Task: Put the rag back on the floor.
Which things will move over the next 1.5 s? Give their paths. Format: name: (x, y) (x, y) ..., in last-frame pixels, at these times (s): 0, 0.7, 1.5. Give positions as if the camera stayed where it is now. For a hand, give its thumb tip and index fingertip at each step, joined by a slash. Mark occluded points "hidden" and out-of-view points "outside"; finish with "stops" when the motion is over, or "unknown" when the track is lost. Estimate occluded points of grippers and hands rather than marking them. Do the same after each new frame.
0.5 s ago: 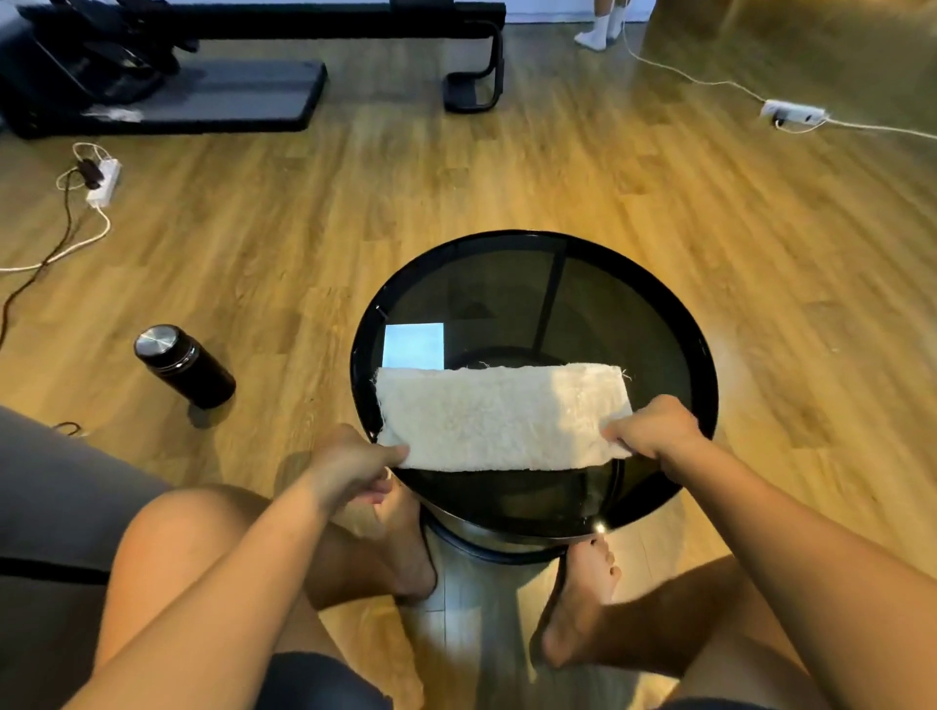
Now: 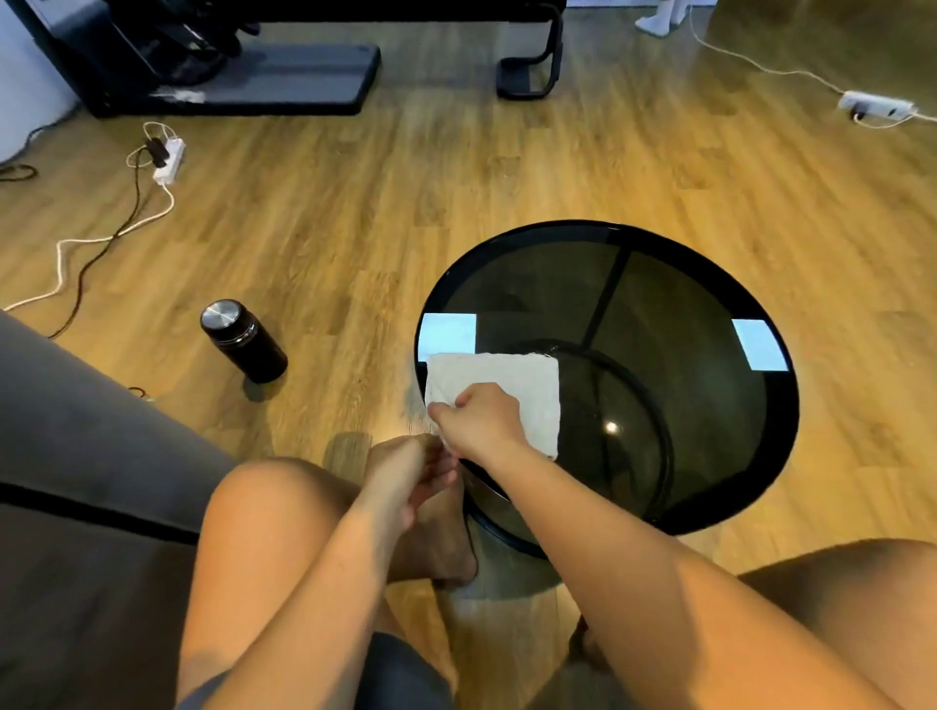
white rag: (498, 400) (573, 359) (908, 490)
left hand: (438, 442)/(447, 443) (530, 349)/(529, 363) (921, 470)/(899, 452)
right hand: (434, 405)/(447, 428) (590, 354)/(584, 346) (932, 536)/outside

